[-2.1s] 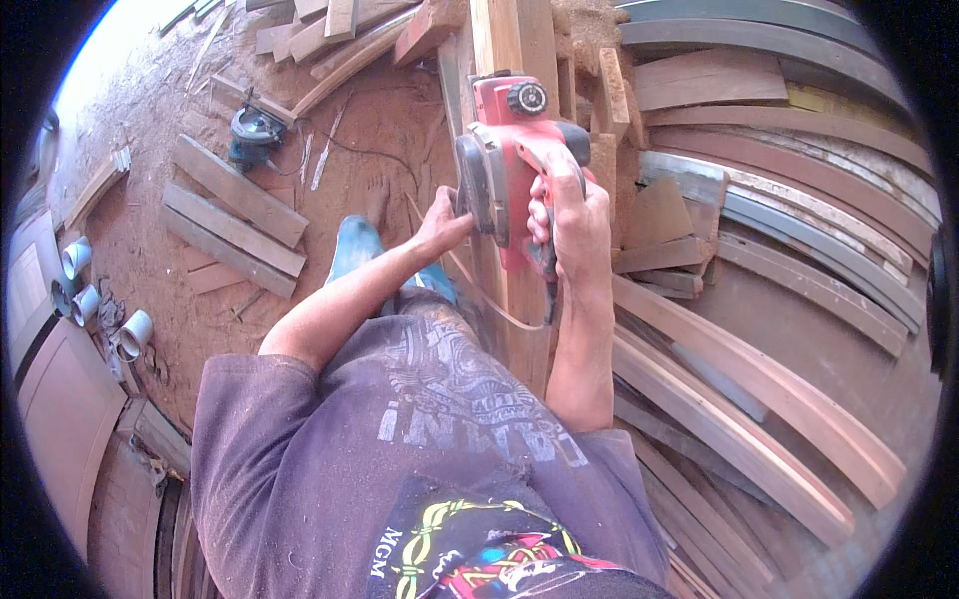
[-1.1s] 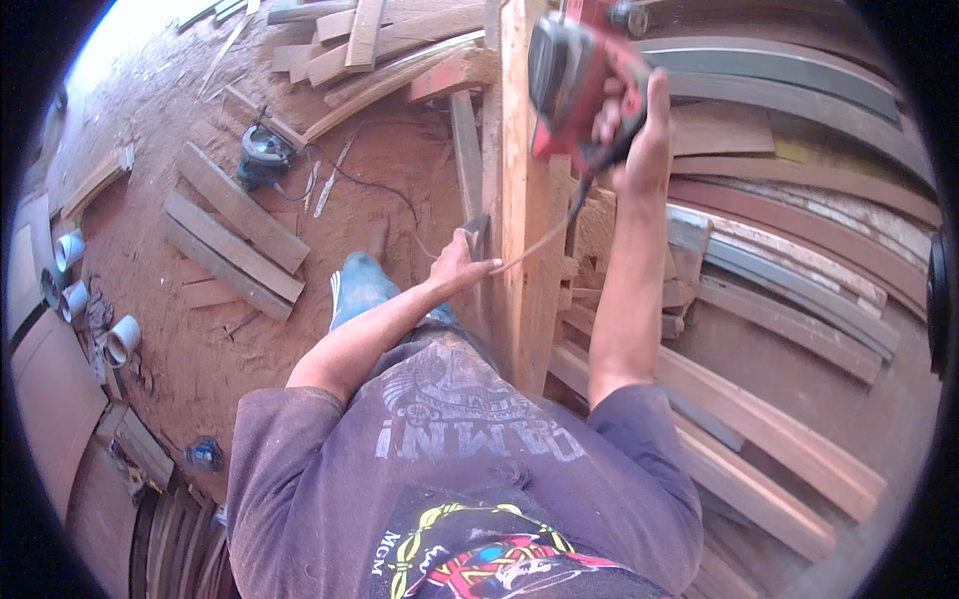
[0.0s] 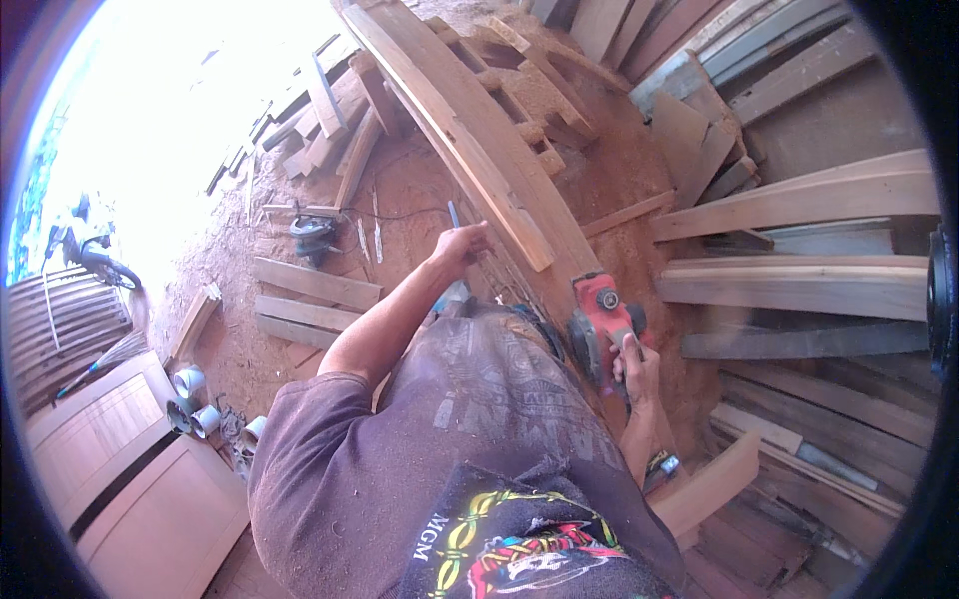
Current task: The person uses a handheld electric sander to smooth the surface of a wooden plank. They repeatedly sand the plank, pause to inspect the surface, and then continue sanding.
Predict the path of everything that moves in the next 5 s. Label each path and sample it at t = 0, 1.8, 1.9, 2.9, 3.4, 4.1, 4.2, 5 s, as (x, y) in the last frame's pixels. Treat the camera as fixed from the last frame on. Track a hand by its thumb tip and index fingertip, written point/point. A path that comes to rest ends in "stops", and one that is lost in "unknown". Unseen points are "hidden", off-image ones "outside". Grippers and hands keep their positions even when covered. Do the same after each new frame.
red electric hand planer: (607, 329) (632, 452) (632, 452) (632, 452) (632, 452) (632, 452) (632, 452) (601, 329)
long wooden plank: (457, 135) (443, 45) (443, 44) (407, 37) (403, 40) (440, 94) (455, 116) (473, 159)
metal try square: (456, 219) (400, 83) (399, 82) (376, 87) (371, 93) (408, 147) (415, 183) (425, 169)
left hand: (485, 220)/(484, 230) (438, 79)/(450, 92) (437, 80)/(450, 93) (406, 86)/(431, 86) (399, 93)/(423, 87) (441, 159)/(438, 165) (447, 193)/(442, 200) (448, 158)/(451, 176)
right hand: (628, 333)/(612, 352) (475, 119)/(517, 62) (475, 118)/(516, 64) (435, 123)/(489, 66) (425, 126)/(483, 63) (500, 204)/(537, 159) (528, 247)/(556, 212) (643, 332)/(619, 351)

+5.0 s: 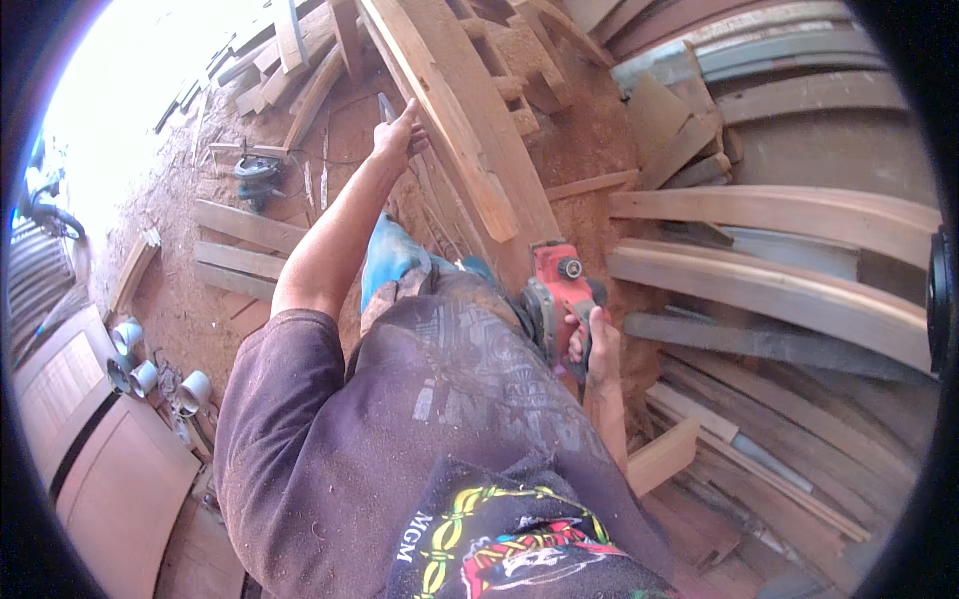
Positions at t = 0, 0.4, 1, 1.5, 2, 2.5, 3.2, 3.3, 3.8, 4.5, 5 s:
red electric hand planer: (562, 302) (504, 173) outside outside (448, 120) (365, 21) outside outside (442, 30) (562, 322) (560, 316)
long wooden plank: (437, 105) (439, 89) (416, 30) (446, 76) (432, 55) (419, 39) (457, 88) (450, 63) (431, 53) (425, 68) (425, 68)
metal try square: (387, 109) (396, 104) (406, 112) (415, 119) (407, 112) (408, 115) (424, 130) (425, 126) (412, 115) (323, 209) (320, 176)
left hand: (414, 101)/(413, 119) (421, 95)/(420, 116) (444, 121)/(444, 121) (441, 118)/(432, 133) (437, 112)/(429, 128) (438, 120)/(437, 131) (451, 131)/(439, 136) (451, 131)/(434, 141) (444, 116)/(429, 133) (330, 206)/(340, 214) (334, 188)/(332, 188)
right hand: (599, 308)/(570, 324) (558, 214)/(540, 240) (436, 41)/(440, 79) outside (511, 160)/(508, 196) (462, 70)/(462, 108) outside outside (556, 54)/(521, 84) (584, 319)/(567, 335) (569, 318)/(571, 324)

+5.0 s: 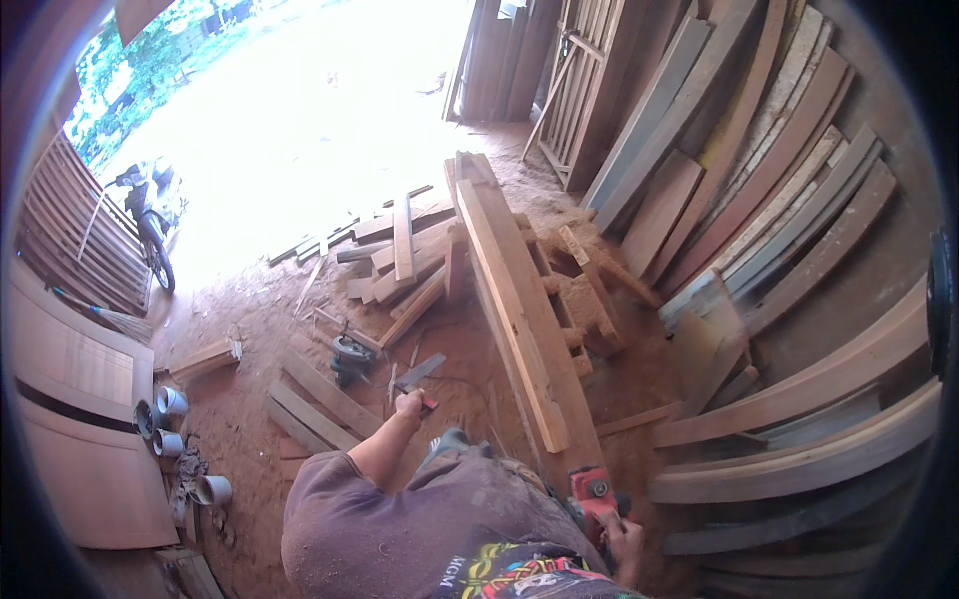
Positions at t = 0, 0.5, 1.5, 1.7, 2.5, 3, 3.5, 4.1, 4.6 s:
long wooden plank: (509, 307) (518, 308) (523, 311) (525, 312) (516, 306) (520, 303) (580, 271) (562, 224) (528, 295)
metal try square: (414, 376) (415, 319) (499, 234) (500, 237) (490, 213) (482, 195) (402, 289) (362, 441) (365, 406)
left hand: (423, 389)/(421, 389) (424, 345)/(419, 341) (484, 261)/(485, 255) (483, 262)/(483, 257) (472, 233)/(470, 229) (466, 216)/(465, 212) (422, 304)/(419, 306) (374, 449)/(374, 453) (377, 420)/(375, 423)
right hand: (606, 514)/(608, 522) (545, 455)/(572, 437) (543, 437)/(573, 422) (544, 438)/(573, 421) (546, 446)/(575, 422) (553, 446)/(583, 427) (624, 328)/(661, 300) (592, 256)/(618, 235) (562, 404)/(591, 385)

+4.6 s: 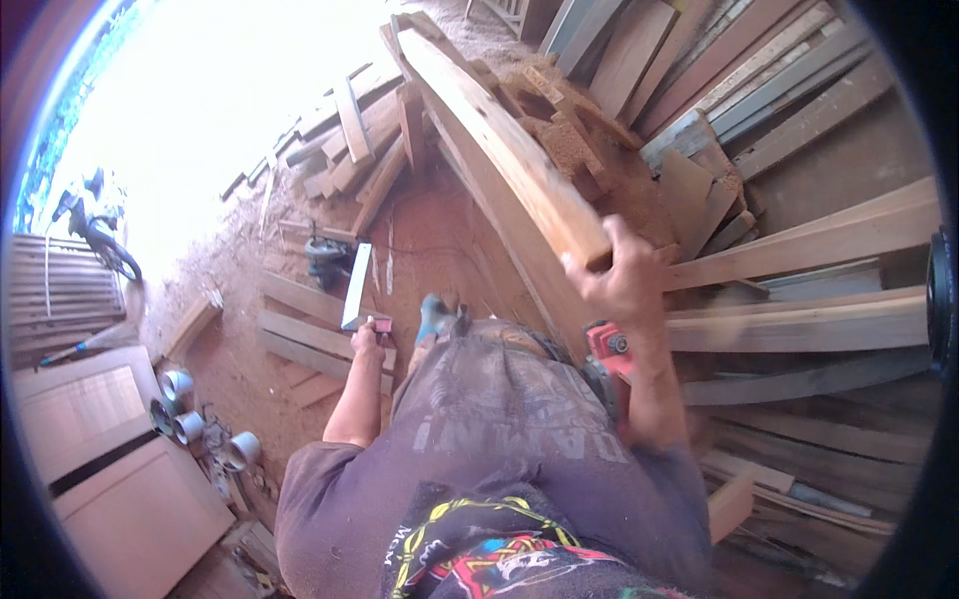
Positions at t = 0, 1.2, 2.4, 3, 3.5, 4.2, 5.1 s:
red electric hand planer: (611, 359) (616, 372) (525, 250) (496, 188) (475, 150) (438, 94) (408, 47)
long wooden plank: (502, 142) (506, 201) (497, 172) (475, 136) (457, 112) (504, 178) (471, 123)
metal try square: (354, 304) (495, 256) (503, 263) (489, 241) (479, 218) (482, 186) (490, 193)
left hand: (370, 315)/(368, 318) (511, 248)/(510, 268) (528, 270)/(531, 276) (520, 256)/(514, 248) (518, 244)/(505, 229) (527, 206)/(500, 203) (532, 211)/(505, 197)
right hand: (569, 256)/(598, 231) (640, 380)/(622, 390) (562, 245)/(563, 278) (523, 169)/(528, 202) (491, 124)/(500, 155) (443, 54)/(448, 82) (398, 4)/(405, 25)

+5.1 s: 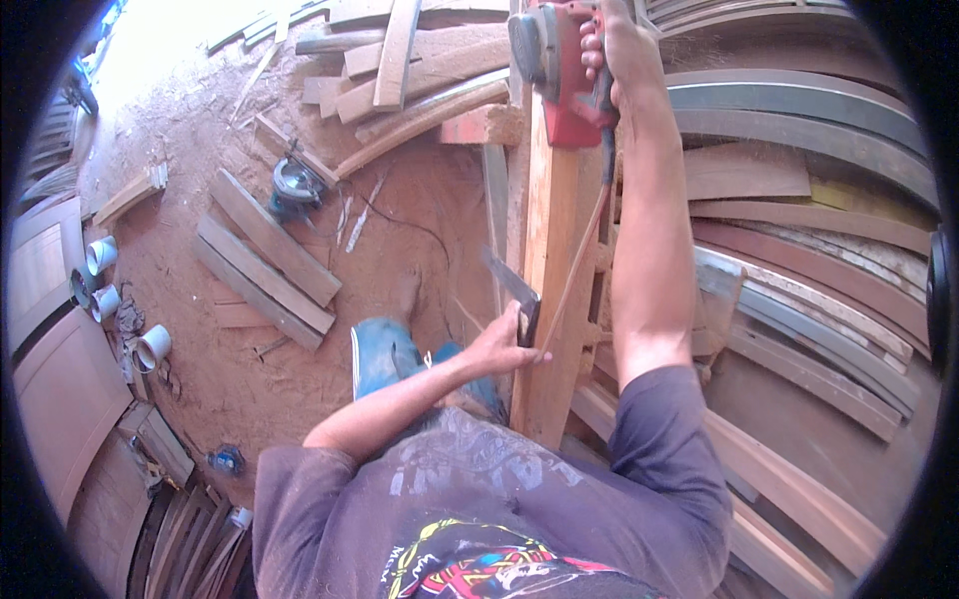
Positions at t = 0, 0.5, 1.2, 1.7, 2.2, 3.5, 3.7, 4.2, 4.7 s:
red electric hand planer: (562, 63) (645, 160) (537, 483) (530, 475) (542, 494) stops
long wooden plank: (554, 202) (557, 196) (533, 289) (533, 289) (541, 311) (555, 277) (549, 279) (521, 275) (590, 303)
metal try square: (518, 291) (524, 277) (467, 263) (343, 191) (562, 146) (368, 261) (445, 317) (456, 365) (549, 495)
left hand: (548, 358)/(530, 297) (551, 344)/(531, 296) (501, 279)/(486, 273) (364, 270)/(356, 216) (504, 169)/(509, 151) (411, 272)/(399, 266) (475, 355)/(450, 343) (470, 391)/(465, 382) (568, 517)/(570, 458)
right hand: outside/(585, 25) (732, 193)/(674, 183) (553, 489)/(532, 490) (531, 476)/(534, 473) (499, 440)/(528, 430) (519, 406)/(484, 402) (517, 403)/(476, 403) (496, 404)/(465, 384) (564, 498)/(613, 464)

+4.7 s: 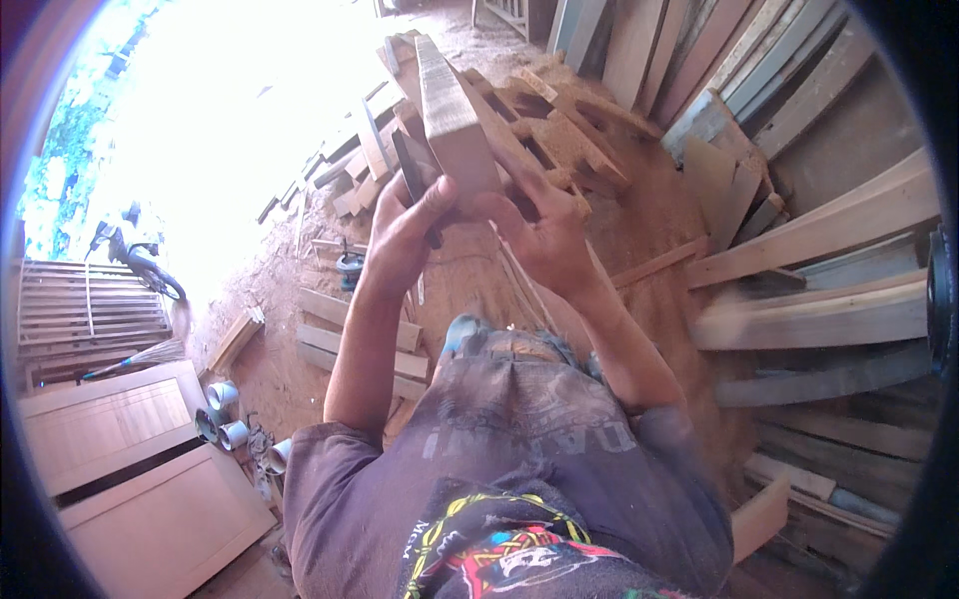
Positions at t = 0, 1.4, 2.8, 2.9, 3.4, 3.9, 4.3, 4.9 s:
red electric hand planer: (625, 360) (625, 360) (529, 223) (509, 178) (578, 314) (496, 146) (585, 316) (495, 158)
long wooden plank: (451, 120) (505, 170) (506, 172) (562, 273) (527, 194) (553, 235) (528, 198) (546, 257)
metal try square: (409, 168) (406, 270) (475, 220) (476, 216) (480, 221) (484, 215) (484, 221) (478, 217)
left hand: (443, 177)/(454, 167) (436, 272)/(441, 278) (513, 227)/(504, 237) (513, 226)/(503, 234) (517, 221)/(511, 233) (523, 225)/(512, 236) (517, 223)/(512, 234) (515, 227)/(505, 237)
right hand: (481, 203)/(494, 145) (549, 294)/(569, 261) (547, 205)/(550, 243) (510, 131)/(505, 162) (605, 326)/(603, 356) (488, 96)/(494, 131) (615, 328)/(613, 361) (493, 110)/(499, 148)

